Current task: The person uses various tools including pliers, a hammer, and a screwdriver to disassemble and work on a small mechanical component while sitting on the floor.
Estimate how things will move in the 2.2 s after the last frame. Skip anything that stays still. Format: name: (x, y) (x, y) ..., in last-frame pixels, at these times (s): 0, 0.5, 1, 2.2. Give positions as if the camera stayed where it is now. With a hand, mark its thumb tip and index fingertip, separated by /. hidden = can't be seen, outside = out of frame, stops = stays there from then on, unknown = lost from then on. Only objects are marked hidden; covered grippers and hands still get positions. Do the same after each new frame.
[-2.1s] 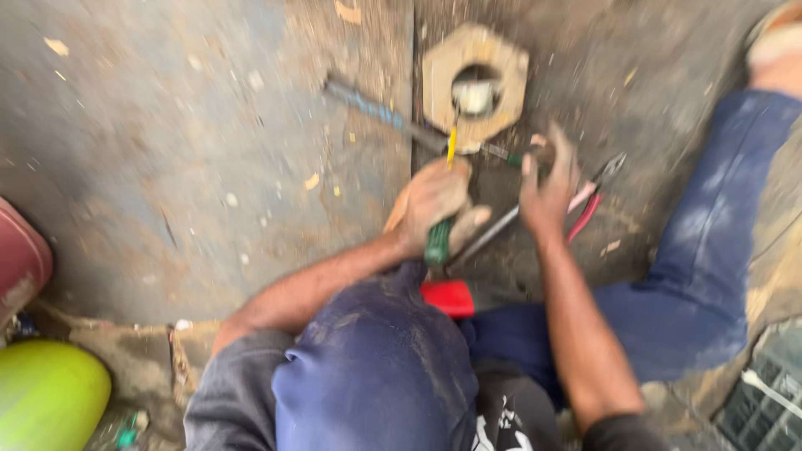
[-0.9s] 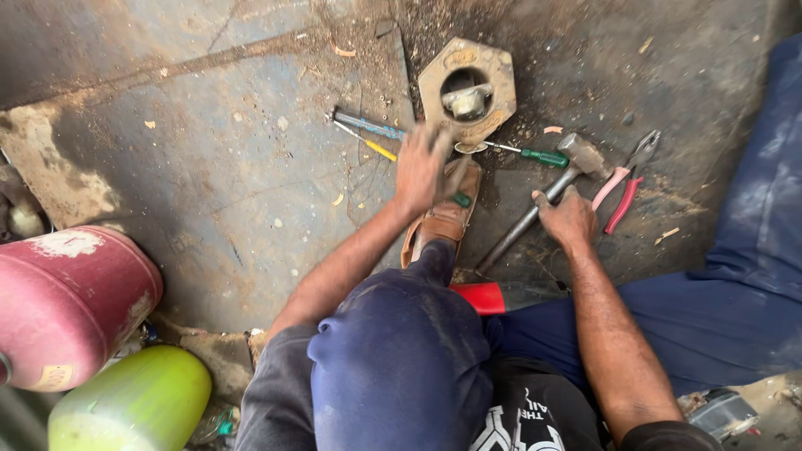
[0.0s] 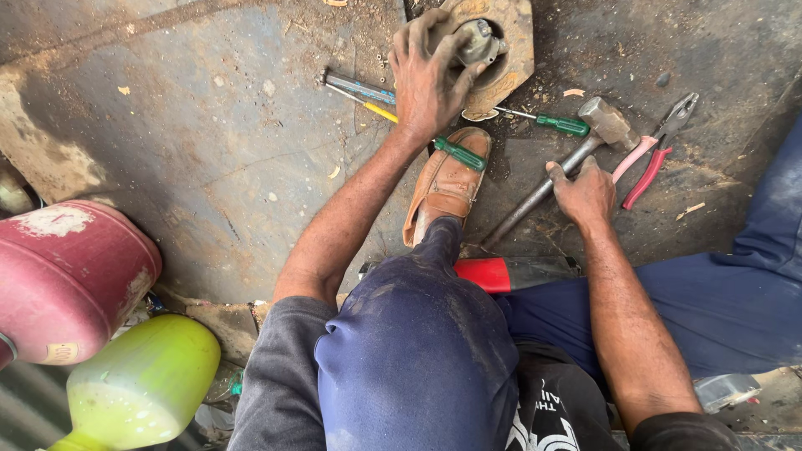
left hand: (481, 71)/(463, 38) (477, 73)/(462, 33) (480, 73)/(462, 26) (408, 117)/(400, 81)
right hand: (549, 167)/(574, 177) (548, 167)/(575, 177) (547, 167)/(572, 179) (557, 135)/(570, 123)

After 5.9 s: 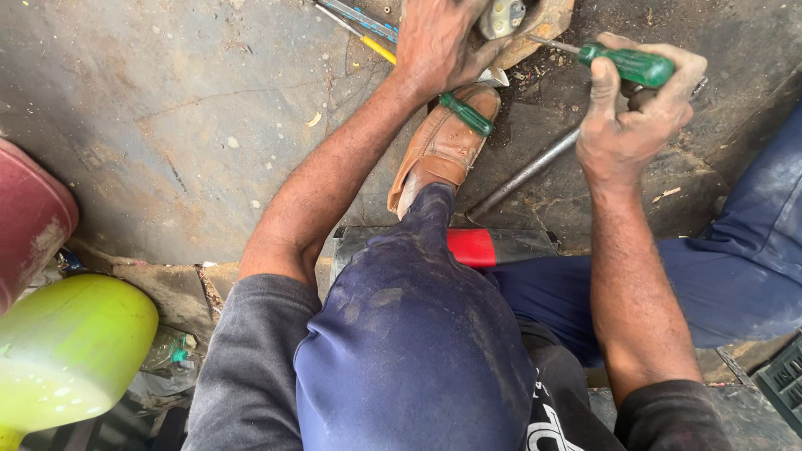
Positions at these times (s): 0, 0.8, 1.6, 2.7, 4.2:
short screwdriver with bare steel shaft and green handle: (604, 59) (561, 70) (555, 69) hidden hidden
steel-handled hammer: (564, 144) (564, 144) (564, 144) (578, 141) (683, 235)
right hand: (601, 61)/(638, 52) (532, 72)/(580, 58) (518, 69)/(561, 52) (566, 136)/(583, 132) (619, 226)/(659, 225)

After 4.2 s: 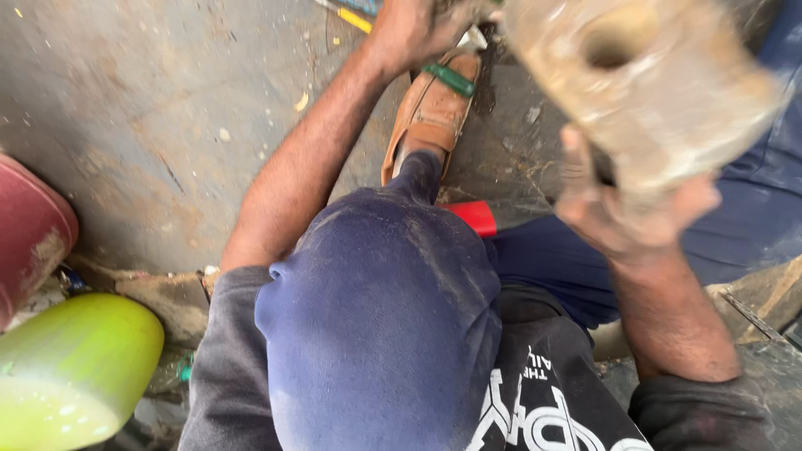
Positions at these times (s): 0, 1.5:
steel-handled hammer: (627, 119) (599, 104)
right hand: (572, 130)/(601, 110) (566, 126)/(583, 88)

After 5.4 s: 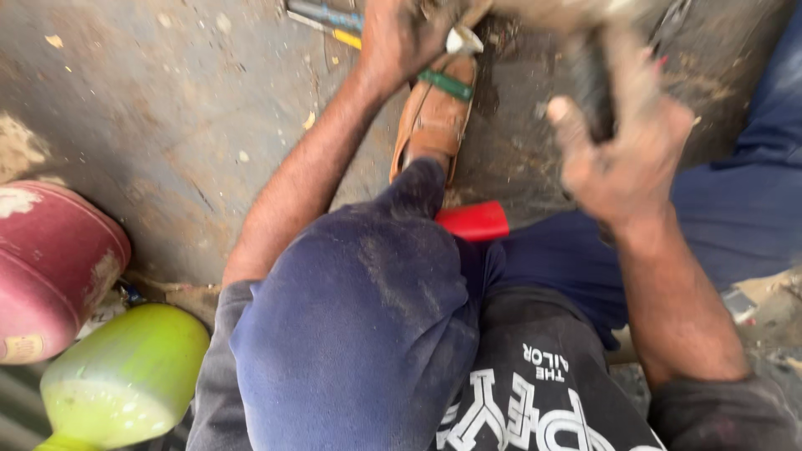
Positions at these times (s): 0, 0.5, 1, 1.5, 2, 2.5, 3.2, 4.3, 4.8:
short screwdriver with bare steel shaft and green handle: hidden hidden hidden (447, 91) (419, 84) (417, 80) (407, 58) stops
steel-handled hammer: (594, 81) (588, 98) (574, 89) (568, 70) stops
small cylindrical metal component: hidden hidden hidden (443, 5) outside outside (466, 36) (467, 41) (462, 48)
right hand: (558, 89)/(615, 16) (581, 86)/(591, 71) (560, 91)/(578, 96) (507, 91)/(521, 80) (442, 22)/outside (461, 17)/outside (491, 53)/(464, 13) (492, 64)/(464, 14) (488, 61)/(446, 49)

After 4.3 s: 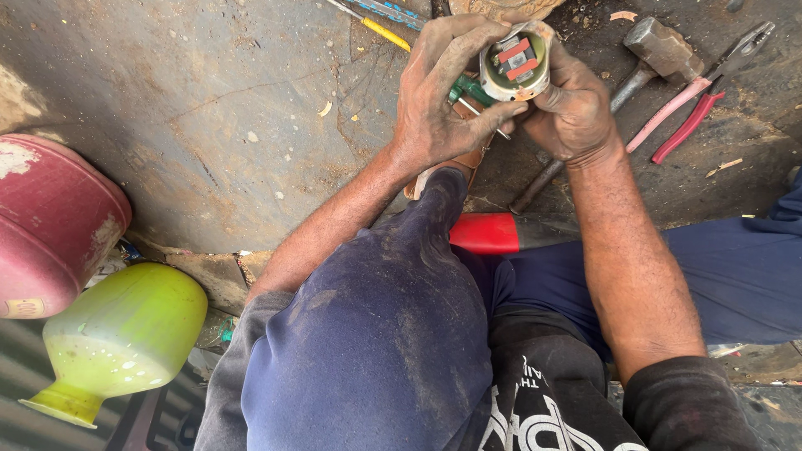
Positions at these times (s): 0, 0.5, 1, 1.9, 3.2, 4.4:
small cylindrical metal component: (515, 61) (508, 67) (509, 70) (509, 69) (485, 66) hidden
left hand: (523, 109)/(502, 29) (521, 109)/(502, 29) (521, 116)/(501, 34) (518, 117)/(490, 33) (501, 112)/(479, 30) unknown
right hand: (538, 88)/(515, 29) (533, 84)/(489, 62) (533, 86)/(492, 58) (530, 93)/(504, 49) (492, 95)/(524, 62) unknown

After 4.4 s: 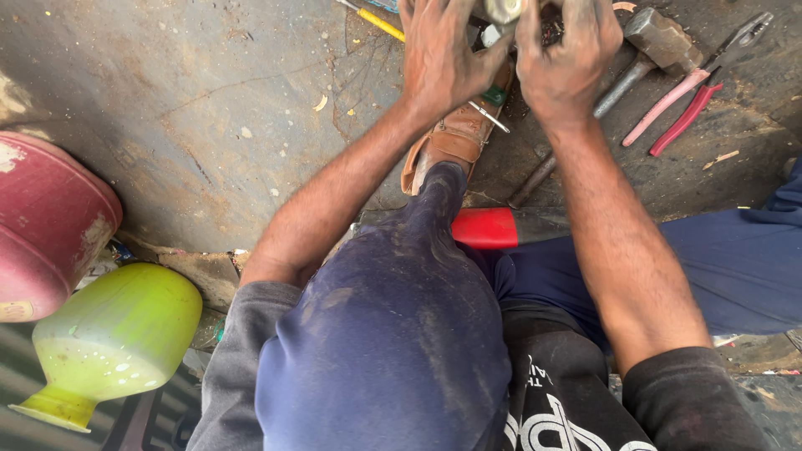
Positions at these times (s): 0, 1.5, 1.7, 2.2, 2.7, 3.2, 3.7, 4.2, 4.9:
short screwdriver with bare steel shaft and green handle: (475, 106) (475, 106) (475, 106) (475, 106) (501, 74) (474, 75) (474, 35) (458, 34) (458, 36)
steel-handled hammer: (609, 98) (609, 98) (609, 98) (609, 98) (609, 98) (627, 106) (627, 113) (615, 115) (579, 87)

